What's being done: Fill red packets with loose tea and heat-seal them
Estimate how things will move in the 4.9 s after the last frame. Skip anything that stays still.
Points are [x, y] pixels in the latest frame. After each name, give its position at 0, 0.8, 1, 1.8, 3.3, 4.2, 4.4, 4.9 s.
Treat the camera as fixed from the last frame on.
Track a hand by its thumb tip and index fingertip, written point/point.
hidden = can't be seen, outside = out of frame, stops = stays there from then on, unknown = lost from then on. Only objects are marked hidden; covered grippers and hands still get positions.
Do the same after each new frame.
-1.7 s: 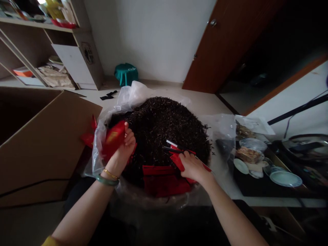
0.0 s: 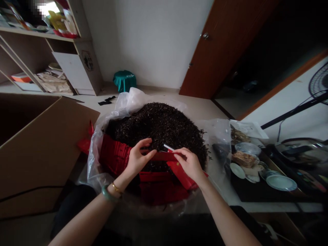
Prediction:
red packet with gold label: [163, 156] [160, 168] [159, 167] [162, 159] [161, 161] [154, 155] [152, 152] [150, 151]
left hand: [158, 153]/[155, 146] [162, 160]/[165, 157] [160, 158]/[164, 156] [164, 165]/[162, 152] [158, 165]/[163, 152] [152, 159]/[156, 149] [151, 156]/[152, 146] [152, 156]/[155, 142]
right hand: [174, 154]/[171, 155] [169, 157]/[169, 164] [168, 160]/[167, 164] [165, 159]/[160, 161] unknown

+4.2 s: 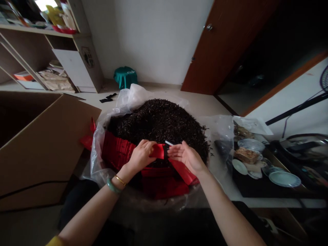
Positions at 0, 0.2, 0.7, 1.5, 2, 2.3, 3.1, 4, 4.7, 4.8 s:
red packet with gold label: [155, 151] [152, 148] [152, 147] [146, 154] stops
handful of loose tea leaves: hidden hidden hidden [155, 165] [152, 139] [150, 140] hidden hidden hidden hidden
left hand: [153, 155]/[157, 145] [152, 152]/[153, 142] [153, 152]/[155, 138] [140, 146]/[143, 147] [141, 147]/[144, 149] [139, 148]/[145, 150] [143, 148]/[144, 149] [140, 148]/[148, 143] [142, 150]/[149, 142] [143, 149]/[149, 142]
right hand: [178, 144]/[166, 150] [162, 162]/[157, 156] [157, 176]/[144, 158] [159, 167]/[153, 164] [147, 146]/[148, 139] [147, 147]/[144, 141] [148, 143]/[142, 140] [153, 164]/[149, 157] [150, 143]/[148, 141] [152, 146]/[150, 143]

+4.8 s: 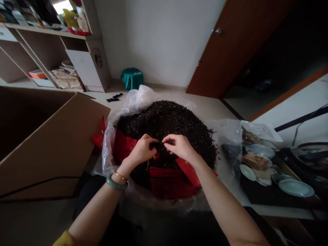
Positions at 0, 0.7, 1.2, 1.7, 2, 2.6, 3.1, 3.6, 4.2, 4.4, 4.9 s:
red packet with gold label: [155, 154] [157, 154] [157, 150] [161, 153] [162, 156] [163, 154] [162, 153] [165, 158] [165, 161] stops
left hand: [153, 149]/[159, 142] [154, 149]/[155, 151] [156, 146]/[156, 146] [161, 144]/[159, 144] [163, 145]/[160, 148] [169, 150]/[169, 147] [170, 148]/[169, 147] [173, 154]/[171, 154] [174, 160]/[172, 155] [173, 161]/[171, 158] [173, 162]/[170, 159]
right hand: [163, 146]/[160, 143] [167, 147]/[162, 145] [172, 140]/[171, 137] [162, 143]/[162, 143] [162, 144]/[164, 146] [169, 141]/[169, 141] [178, 151]/[179, 145] [176, 153]/[172, 143] [173, 153]/[170, 143] [173, 151]/[170, 145] [172, 152]/[169, 146]

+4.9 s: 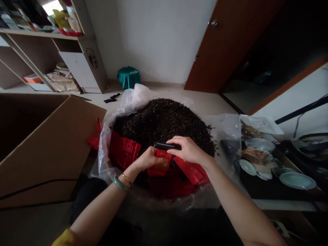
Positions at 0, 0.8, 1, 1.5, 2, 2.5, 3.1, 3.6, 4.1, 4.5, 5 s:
red packet with gold label: [161, 161] [161, 161] [158, 159] [160, 162] [107, 144] [93, 153] stops
red packet with gold label: hidden hidden hidden hidden [190, 168] [183, 164] [187, 171] [200, 203] [191, 200] [176, 164] [171, 164]
black handheld heat sealer: [168, 146] [169, 146] [178, 141] [178, 143] [180, 145] stops
left hand: [169, 162]/[166, 158] [169, 156]/[167, 157] [166, 149]/[164, 146] [162, 145]/[164, 141] [133, 127]/[141, 121] [168, 149]/[170, 146] [175, 162]/[176, 151] [178, 173]/[179, 168] [186, 177]/[184, 177] [170, 153]/[170, 151] [170, 155]/[171, 151]
right hand: [168, 151]/[164, 145] [169, 151]/[166, 144] [176, 146]/[175, 139] [162, 147]/[164, 149] [185, 136]/[178, 143] [187, 171]/[183, 161] [188, 158]/[183, 162] [177, 154]/[175, 156] [179, 151]/[175, 152] [177, 151]/[171, 145] [176, 153]/[172, 152]

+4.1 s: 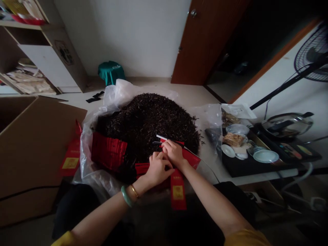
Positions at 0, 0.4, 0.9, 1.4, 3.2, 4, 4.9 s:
red packet with gold label: [177, 189] [160, 158] [155, 158] [158, 145] [151, 149] [144, 142] [142, 141]
left hand: [173, 169]/[171, 169] [156, 148]/[155, 146] [155, 150]/[157, 146] [150, 145]/[153, 146] [151, 152]/[153, 142] [147, 147]/[145, 135] [146, 146]/[143, 135]
right hand: [166, 144]/[162, 146] [162, 145]/[155, 140] [160, 147]/[157, 147] [159, 148]/[160, 149] [168, 137]/[155, 144] [160, 164]/[148, 159] [155, 140]/[153, 137]

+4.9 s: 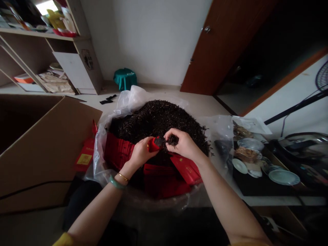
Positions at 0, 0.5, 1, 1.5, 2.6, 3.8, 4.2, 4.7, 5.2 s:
red packet with gold label: [154, 145] [153, 145] [153, 145] [151, 145] [152, 146] [148, 142] [149, 144] [152, 143] [155, 149]
handful of loose tea leaves: [172, 140] [161, 137] [158, 139] hidden hidden hidden hidden hidden hidden
left hand: [156, 151]/[155, 139] [158, 150]/[153, 138] [156, 149]/[152, 138] [155, 148]/[151, 138] [155, 149]/[153, 139] [154, 145]/[145, 135] [150, 149]/[148, 136] [155, 148]/[148, 136] [154, 141]/[155, 142]
right hand: [167, 145]/[166, 142] [160, 142]/[154, 133] [160, 137]/[155, 135] [162, 163]/[152, 151] [157, 143]/[151, 137] [160, 146]/[158, 143] [151, 148]/[151, 147] [155, 144]/[152, 139] [160, 141]/[159, 139]

